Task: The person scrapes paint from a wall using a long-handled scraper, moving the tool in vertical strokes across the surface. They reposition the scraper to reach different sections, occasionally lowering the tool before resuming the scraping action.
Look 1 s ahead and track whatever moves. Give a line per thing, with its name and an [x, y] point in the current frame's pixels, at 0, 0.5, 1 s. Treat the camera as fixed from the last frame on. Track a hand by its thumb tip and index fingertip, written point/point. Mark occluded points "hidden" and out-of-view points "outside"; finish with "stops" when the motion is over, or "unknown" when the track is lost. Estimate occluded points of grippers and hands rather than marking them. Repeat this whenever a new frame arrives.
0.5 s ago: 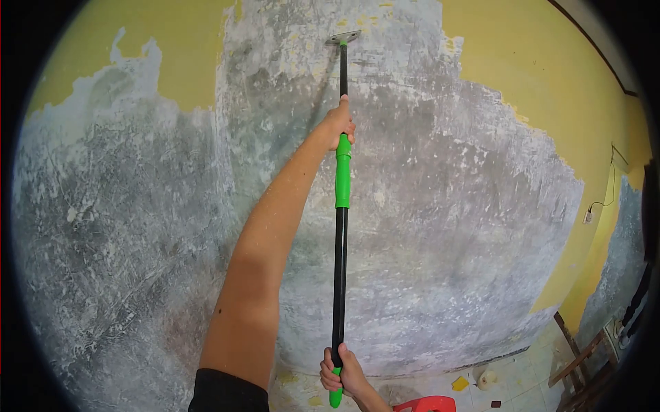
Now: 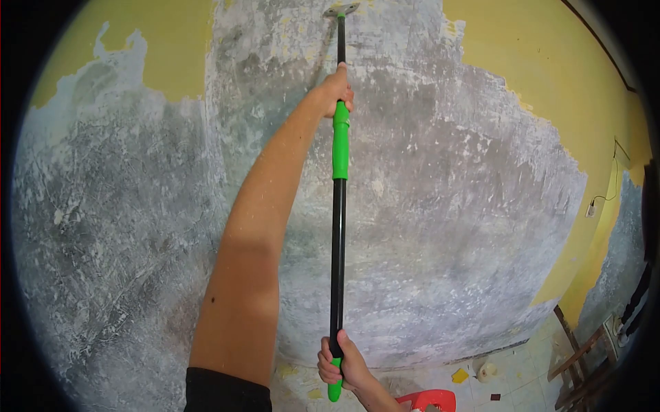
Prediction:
long-handled black and green scraper: [340, 187] [332, 158] [339, 195]
left hand: [341, 65]/[349, 86] [339, 46]/[345, 66] [343, 66]/[351, 89]
right hand: [344, 329]/[330, 358] [334, 294]/[318, 324] [342, 338]/[327, 368]

